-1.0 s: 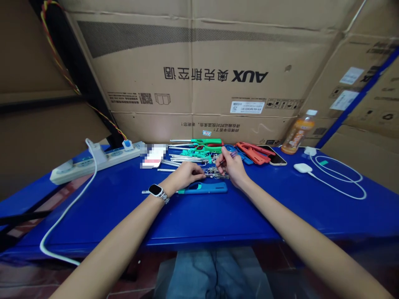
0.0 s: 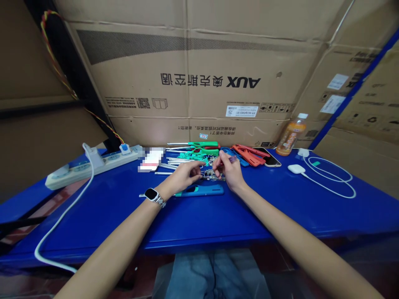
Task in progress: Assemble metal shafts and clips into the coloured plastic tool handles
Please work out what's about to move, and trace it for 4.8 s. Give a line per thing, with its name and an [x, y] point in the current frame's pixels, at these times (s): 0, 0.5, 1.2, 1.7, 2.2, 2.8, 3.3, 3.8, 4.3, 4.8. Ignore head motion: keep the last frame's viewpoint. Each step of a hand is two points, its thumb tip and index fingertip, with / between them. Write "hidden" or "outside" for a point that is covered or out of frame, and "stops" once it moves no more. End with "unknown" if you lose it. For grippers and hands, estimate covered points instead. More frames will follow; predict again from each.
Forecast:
blue long-neck lighter with metal shaft: [194, 191] [194, 191] [194, 191] [194, 191] [194, 191] [197, 192] [190, 192] [183, 191] stops
small screwdriver with clear purple and red handle: [225, 164] [219, 168] [219, 168] [219, 168] [219, 169] [230, 163] [226, 165] [221, 165] stops
left hand: [202, 176]/[208, 167] [199, 178]/[210, 164] [197, 178]/[208, 169] [197, 178]/[208, 168] [197, 178]/[208, 169] [214, 186]/[209, 181] [213, 194]/[208, 188] [204, 194]/[199, 187] stops
right hand: [219, 152]/[218, 165] [213, 156]/[212, 170] [212, 157]/[210, 172] [214, 157]/[212, 171] [211, 158]/[209, 172] [223, 148]/[223, 164] [220, 150]/[220, 167] [214, 152]/[215, 169] [212, 152]/[214, 169] [211, 154]/[213, 171]

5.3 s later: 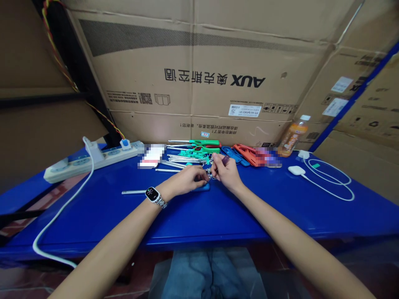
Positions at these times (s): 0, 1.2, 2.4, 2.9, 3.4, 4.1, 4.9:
small screwdriver with clear purple and red handle: [220, 166] [224, 166] [221, 165] [215, 165] [214, 165] [210, 163] [209, 165]
left hand: [208, 183]/[208, 184] [209, 188]/[209, 184] [208, 188]/[208, 184] [208, 190]/[207, 183] [202, 182]/[206, 178] [221, 151]/[214, 152] [218, 152]/[216, 154]
right hand: [213, 153]/[214, 169] [217, 152]/[218, 170] [214, 152]/[215, 168] [207, 153]/[212, 169] [204, 154]/[210, 169] [200, 157]/[208, 173] [206, 162]/[203, 161]

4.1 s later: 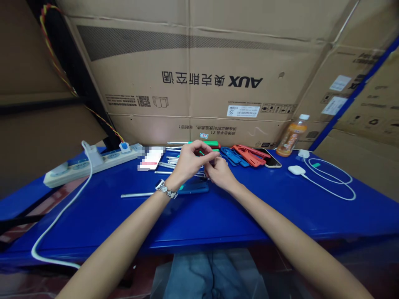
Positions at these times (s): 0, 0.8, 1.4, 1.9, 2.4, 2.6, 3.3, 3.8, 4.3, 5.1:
left hand: [219, 153]/[212, 154] [216, 154]/[214, 156] [214, 154]/[218, 156] [213, 155]/[215, 158] [214, 155]/[214, 157] [207, 154]/[214, 153] [209, 192]/[207, 185] stops
right hand: [198, 159]/[207, 174] [204, 164]/[201, 163] [206, 165]/[204, 167] [207, 164]/[204, 162] [205, 165]/[202, 161] [206, 165]/[205, 165] [207, 156]/[199, 157] [207, 151]/[204, 154] [201, 153]/[209, 157] [204, 159]/[213, 158]

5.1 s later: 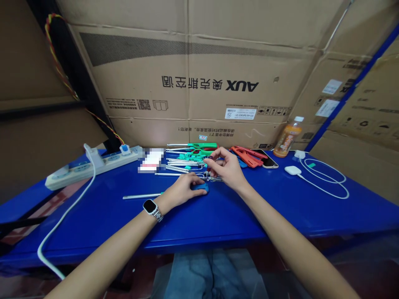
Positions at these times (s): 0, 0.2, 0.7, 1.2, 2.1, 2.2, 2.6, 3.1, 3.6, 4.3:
blue long-neck lighter with metal shaft: [184, 191] [184, 191] [184, 191] [175, 183] [199, 142] [198, 142] [196, 140] [197, 148] stops
small screwdriver with clear purple and red handle: [208, 170] [209, 171] [208, 170] [216, 194] [200, 199] stops
left hand: [208, 193]/[207, 186] [208, 192]/[207, 186] [208, 193]/[207, 183] [178, 188]/[181, 179] [187, 145]/[197, 136] [184, 143]/[191, 139] [185, 141]/[189, 141] [186, 146]/[189, 147] [183, 149]/[187, 150] [191, 175]/[194, 175]
right hand: [204, 161]/[212, 160] [206, 163]/[205, 161] [205, 163]/[208, 162] [202, 180]/[200, 183] [212, 143]/[213, 142] [213, 141]/[216, 140] [216, 143]/[212, 137] [216, 146]/[213, 142] [217, 152]/[214, 150] [211, 176]/[210, 171]

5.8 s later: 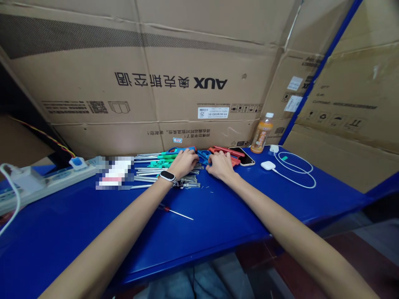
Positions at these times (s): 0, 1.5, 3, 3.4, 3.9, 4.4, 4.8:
blue plastic handle half: [198, 156] [174, 191] [169, 203] stops
blue plastic handle half: [205, 158] [169, 171] [159, 180] stops
metal shaft with wired clear lighter mechanism: hidden hidden [163, 182] [166, 185] [162, 177] [156, 183] [152, 192]
left hand: [196, 160]/[198, 162] [162, 196]/[161, 197] [159, 185]/[160, 183] [160, 184]/[160, 186] [158, 179]/[167, 173] [152, 183]/[156, 183] [147, 191]/[151, 192]
right hand: [209, 164]/[210, 163] [183, 169]/[185, 172] [184, 181]/[185, 179] [183, 190]/[183, 185] [186, 182]/[184, 177] [182, 181]/[175, 175] [173, 200]/[167, 196]

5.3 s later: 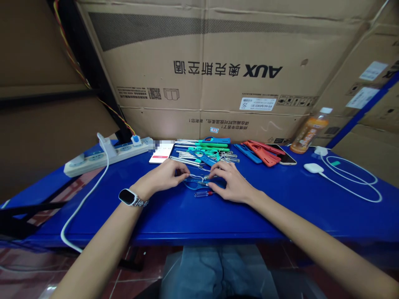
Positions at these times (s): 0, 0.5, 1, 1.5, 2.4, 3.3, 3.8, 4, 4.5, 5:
blue plastic handle half: [204, 185] [204, 185] [203, 186] [207, 187] [208, 187] [209, 188] [210, 189] [211, 190] stops
metal shaft with wired clear lighter mechanism: [193, 176] [193, 180] [193, 180] [195, 181] [197, 179] [196, 182] [197, 183] stops
left hand: [190, 175]/[190, 179] [197, 182]/[198, 182] [196, 183]/[201, 186] [201, 189]/[201, 191] [204, 182]/[204, 181] [207, 183]/[206, 185] [207, 187]/[209, 181] [207, 188]/[208, 183] [207, 189]/[210, 183] [208, 190]/[212, 184]
right hand: [209, 185]/[209, 181] [206, 184]/[207, 185] [208, 188]/[206, 190] [214, 183]/[205, 185] [216, 180]/[214, 182] [217, 187]/[214, 185] [219, 185]/[216, 187] [221, 186]/[217, 188] [223, 184]/[213, 182] [222, 183]/[214, 185]

